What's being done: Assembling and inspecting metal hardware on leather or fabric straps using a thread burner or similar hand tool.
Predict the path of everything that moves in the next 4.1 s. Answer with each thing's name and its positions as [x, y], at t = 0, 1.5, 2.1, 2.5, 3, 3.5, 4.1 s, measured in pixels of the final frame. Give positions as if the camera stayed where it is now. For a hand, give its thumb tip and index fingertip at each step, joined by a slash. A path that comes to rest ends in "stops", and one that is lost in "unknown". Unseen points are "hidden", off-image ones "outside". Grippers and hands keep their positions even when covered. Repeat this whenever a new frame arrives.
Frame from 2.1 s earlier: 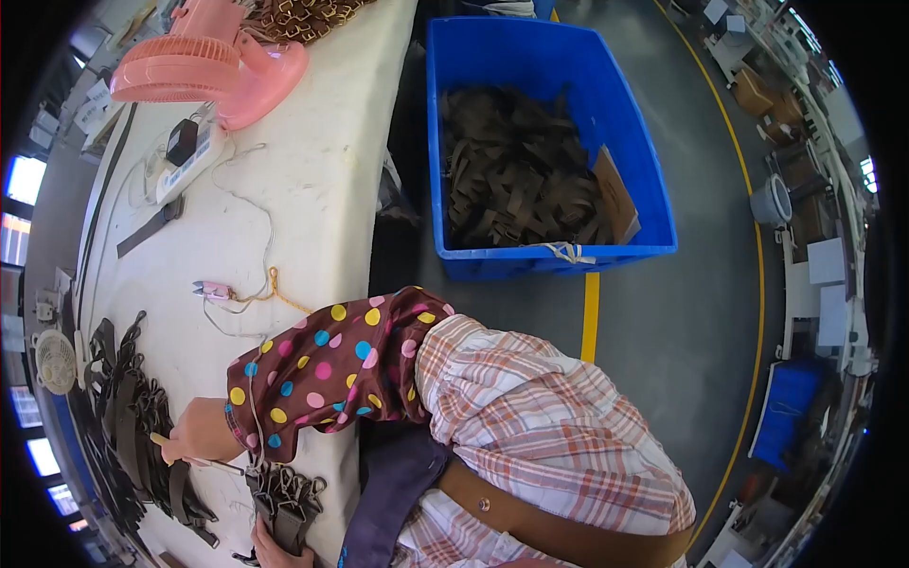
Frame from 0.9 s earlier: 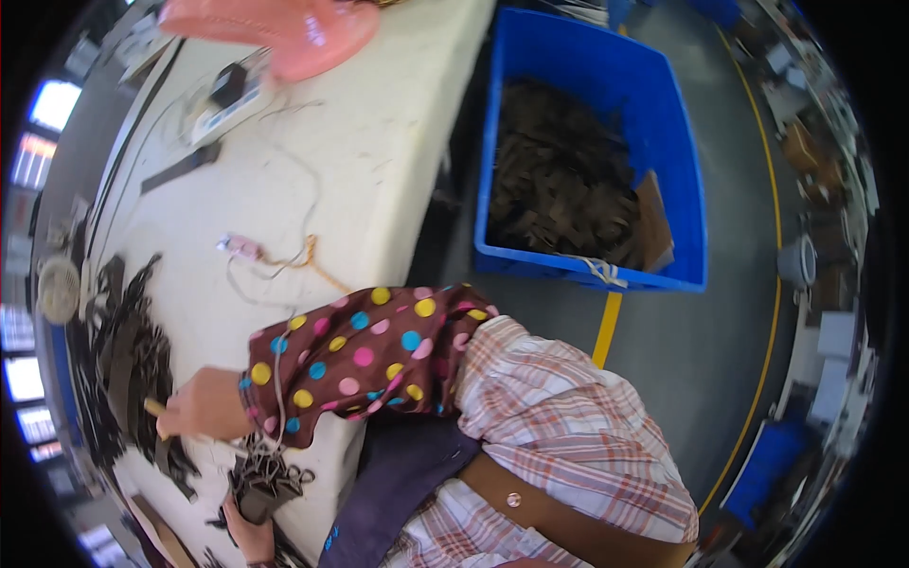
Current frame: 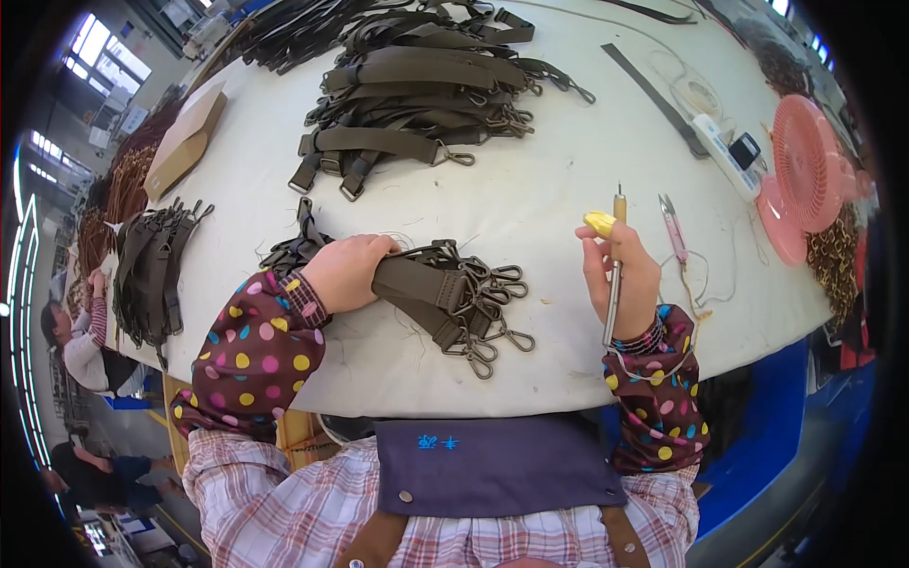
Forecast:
thread burner pen: [616, 270] [642, 242] [660, 257] [646, 258] [628, 265] [626, 267] [581, 261]
small bundle of olive straps: [412, 288] [73, 291] [130, 253] [188, 218] stops
olive strap with metal hook: [376, 142] [376, 142] [376, 142] [376, 142] [376, 142] [376, 142] [373, 167]
left hand: [387, 278]/[393, 255] [141, 222]/[136, 196] [175, 267]/[150, 246] [264, 233]/[254, 216] [440, 356]/[458, 312] [245, 376]/[246, 366] [335, 171]/[350, 148]
right hand: [588, 243]/[594, 219] [620, 225]/[617, 203] [642, 227]/[645, 208] [627, 232]/[628, 212] [603, 238]/[607, 215] [606, 238]/[613, 221] [570, 244]/[578, 235]

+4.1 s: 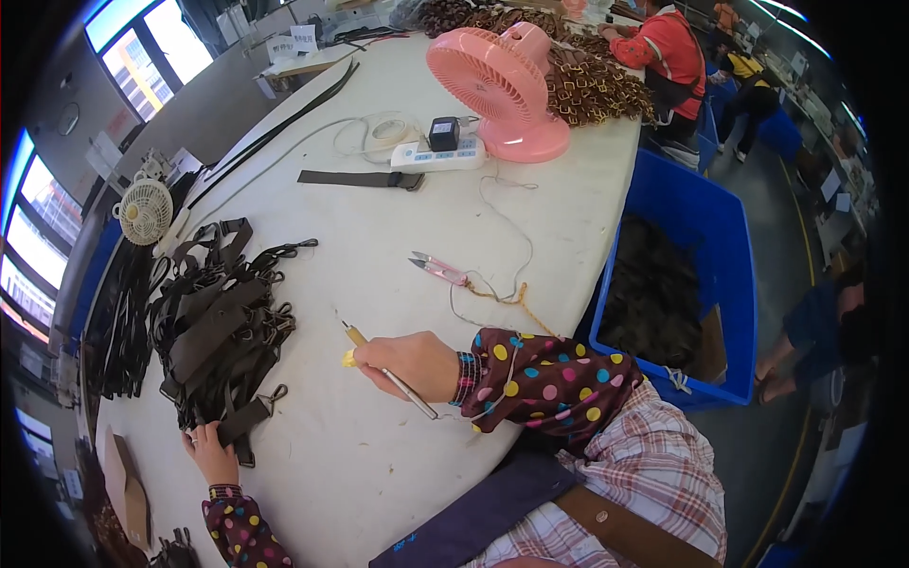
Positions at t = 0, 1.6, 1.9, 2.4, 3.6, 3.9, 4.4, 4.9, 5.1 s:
thread burner pen: [386, 371] [377, 394] [375, 399] [359, 346] [377, 367] [411, 408] [390, 353] stops
large pile of olive straps: [223, 341] [236, 349] [238, 349] [253, 365] [228, 406] stops
olive strap with metal hook: [239, 423] [318, 466] [318, 466] [318, 466] [318, 466] [341, 480] [337, 491] [347, 496] [355, 505]
left hand: [222, 445]/[214, 422] [182, 349]/[177, 338] [185, 363]/[188, 363] [212, 399]/[206, 389] [307, 447]/[291, 429] [328, 487]/[322, 474] [229, 402]/[218, 396] [334, 511]/[326, 506] [250, 433]/[234, 417]
right hand: [369, 367]/[363, 360] [372, 404]/[352, 392] [366, 407]/[350, 397] [336, 360]/[331, 335] [363, 378]/[351, 366] [398, 417]/[380, 411] [369, 358]/[354, 352] stops

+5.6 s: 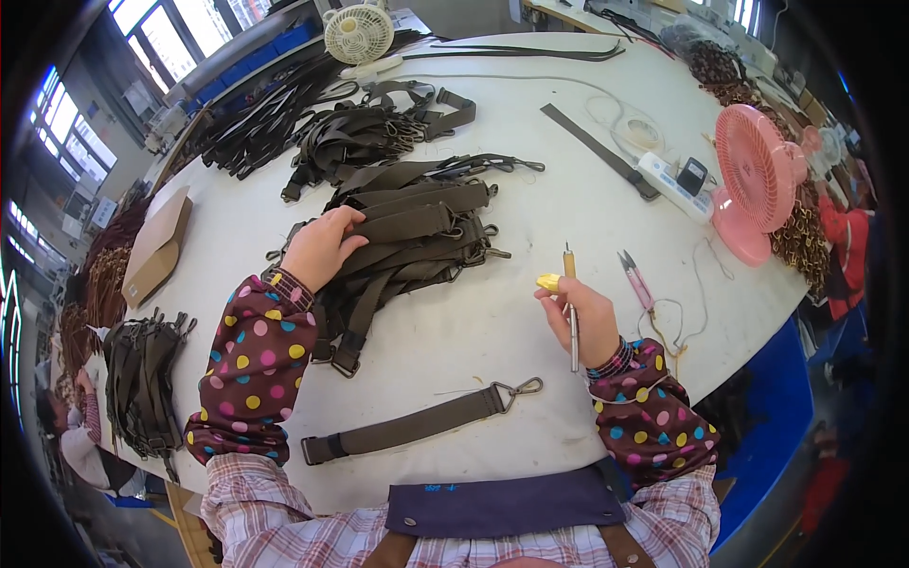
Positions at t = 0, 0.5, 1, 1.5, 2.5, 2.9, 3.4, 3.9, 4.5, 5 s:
thread burner pen: [572, 310] [557, 320] [523, 342] [534, 342] [546, 316] [539, 326] stops
olive strap with metal hook: [386, 226] [403, 362] [400, 366] [407, 364] [412, 364] [410, 364] [409, 363] [413, 361] [415, 369] [414, 370]
left hand: [363, 236]/[355, 222] [391, 357]/[376, 347] [388, 383]/[394, 358] [461, 373]/[473, 352] [462, 361]/[453, 355] [463, 361]/[453, 354] [465, 361]/[454, 355] [452, 378]/[450, 363] [461, 362]/[465, 352] [468, 360]/[468, 347]
right hand: [551, 298]/[548, 284] [534, 310]/[533, 291] [505, 347]/[498, 327] [516, 348]/[509, 325] [490, 336]/[498, 333] [484, 350]/[503, 342] stops

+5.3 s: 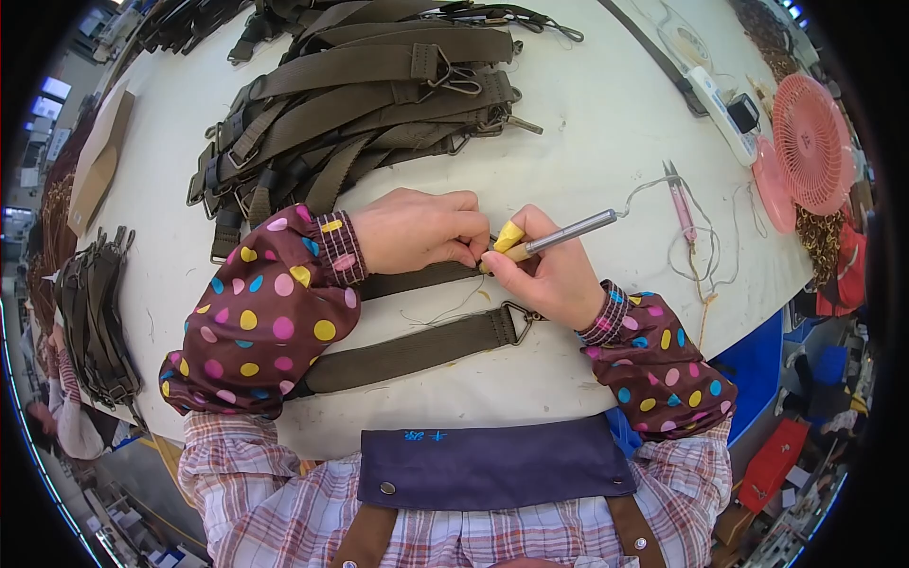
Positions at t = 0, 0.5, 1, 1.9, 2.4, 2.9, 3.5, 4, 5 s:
thread burner pen: [557, 236] [565, 230] [557, 221] [555, 215] [549, 216] [546, 217] [541, 267] [538, 255] [534, 226]
olive strap with metal hook: [393, 281] [394, 281] [400, 281] [395, 278] [400, 278] [400, 279] [376, 268] [375, 279] [369, 279]
left hand: [466, 264]/[466, 244] [466, 252]/[464, 237] [458, 233]/[451, 224] [450, 259]/[438, 244] [449, 246]/[437, 240] [447, 244]/[434, 237] [348, 301]/[361, 286] [382, 304]/[385, 278] [429, 275]/[417, 268]
right hand: [486, 260]/[512, 249] [490, 251]/[513, 240] [487, 232]/[511, 222] [481, 232]/[506, 220] [479, 234]/[503, 223] [479, 233]/[501, 222] [513, 258]/[510, 240] [479, 248]/[476, 225] [471, 257]/[489, 243]

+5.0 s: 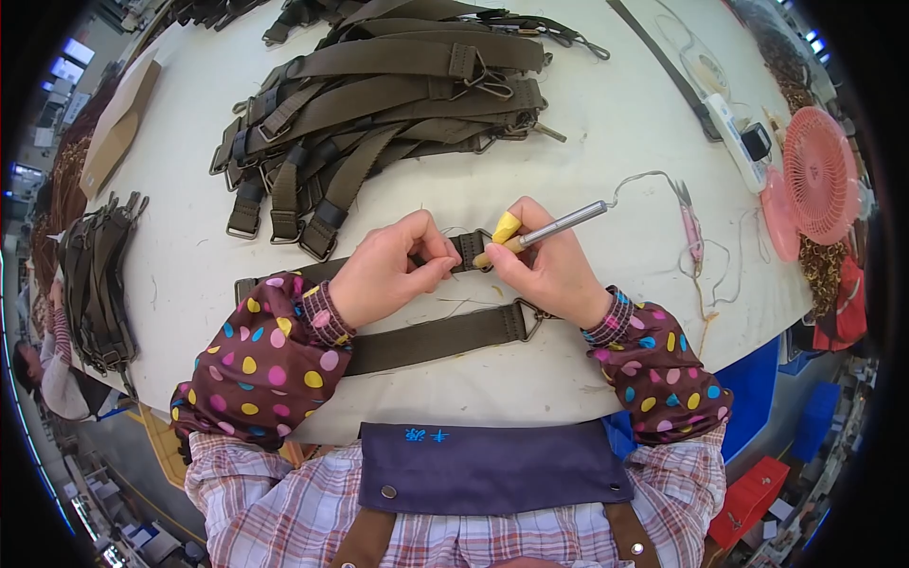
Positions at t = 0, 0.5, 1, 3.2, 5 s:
thread burner pen: [551, 227] [553, 227] [555, 227] hidden [560, 300]
olive strap with metal hook: [386, 264] [386, 264] [398, 273] [400, 272] [391, 331]
left hand: [445, 265]/[434, 258] [446, 265]/[435, 259] [455, 264]/[464, 247] [460, 228]/[448, 224] [372, 308]/[366, 277]

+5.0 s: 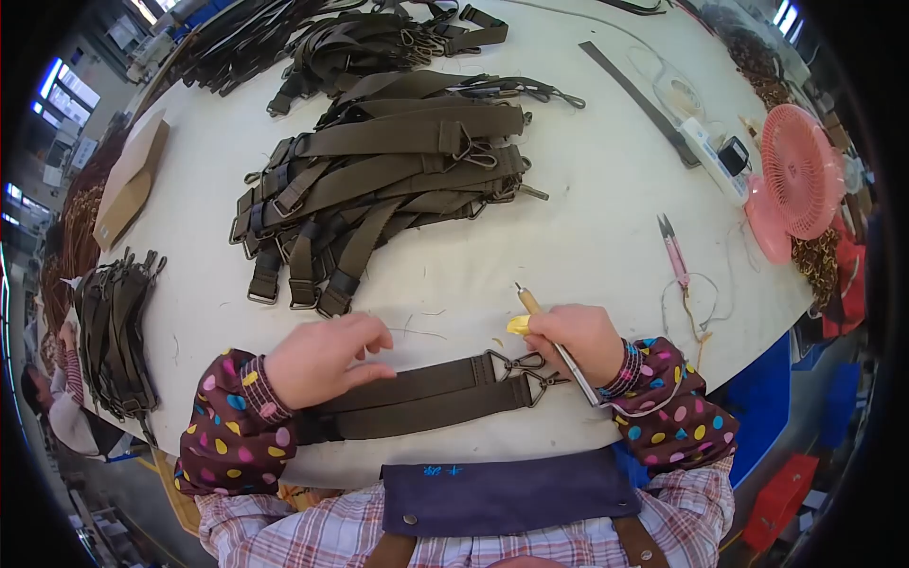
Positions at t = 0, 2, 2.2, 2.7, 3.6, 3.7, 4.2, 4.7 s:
thread burner pen: [557, 345] [578, 279] [546, 304] [558, 279] [550, 286] stops
olive strap with metal hook: [376, 138] [415, 325] [414, 326] [410, 322] [411, 322] [410, 323] [411, 331] [414, 335]
left hand: [386, 364]/[379, 338] [407, 338]/[416, 312] [458, 336]/[470, 299] [466, 331]/[456, 320] [468, 327]/[456, 315] [466, 327]/[457, 315] [454, 332]/[464, 311] [464, 320]/[466, 308]
right hand: [528, 334]/[527, 324] [538, 286]/[545, 253] [524, 299]/[519, 279] [498, 303]/[504, 294] [490, 310]/[508, 303] stops

